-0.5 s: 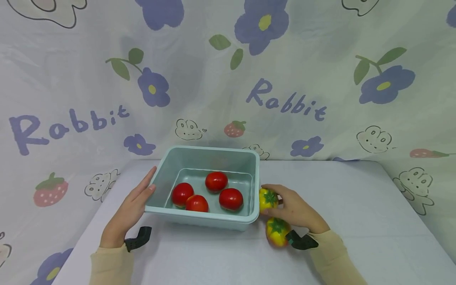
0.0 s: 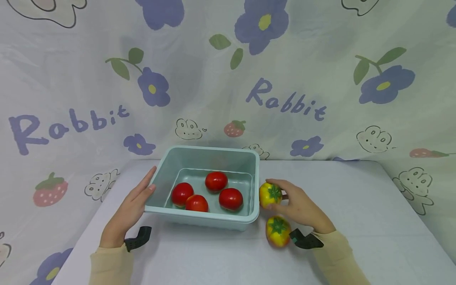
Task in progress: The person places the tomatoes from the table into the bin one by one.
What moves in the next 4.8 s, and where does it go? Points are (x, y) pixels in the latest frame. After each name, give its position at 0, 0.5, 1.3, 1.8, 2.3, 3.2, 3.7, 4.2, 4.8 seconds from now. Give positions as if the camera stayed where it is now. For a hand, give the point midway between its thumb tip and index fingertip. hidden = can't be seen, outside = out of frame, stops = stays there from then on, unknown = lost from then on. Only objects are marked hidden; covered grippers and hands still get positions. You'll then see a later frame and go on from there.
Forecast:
yellow and red tomato: (270, 196) (274, 188) (276, 179) (267, 180) (257, 181) (238, 195) (213, 210) stops
right hand: (259, 194) (266, 186) (268, 180) (260, 180) (250, 183) (230, 198) (237, 197) (255, 189) (267, 199)

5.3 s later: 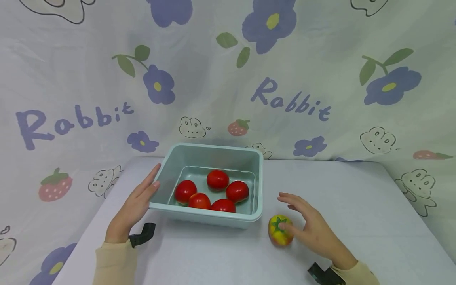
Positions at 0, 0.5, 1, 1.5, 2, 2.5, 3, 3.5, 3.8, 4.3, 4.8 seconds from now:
yellow and red tomato: (280, 230) (280, 230) (281, 230) (281, 231) (281, 228) (281, 221) (284, 211) (282, 202) (279, 197) (274, 193) (265, 190)
right hand: (271, 212) (271, 222) (271, 228) (270, 232) (270, 229) (270, 221) (274, 211) (273, 200) (271, 196) (266, 192) (256, 189)

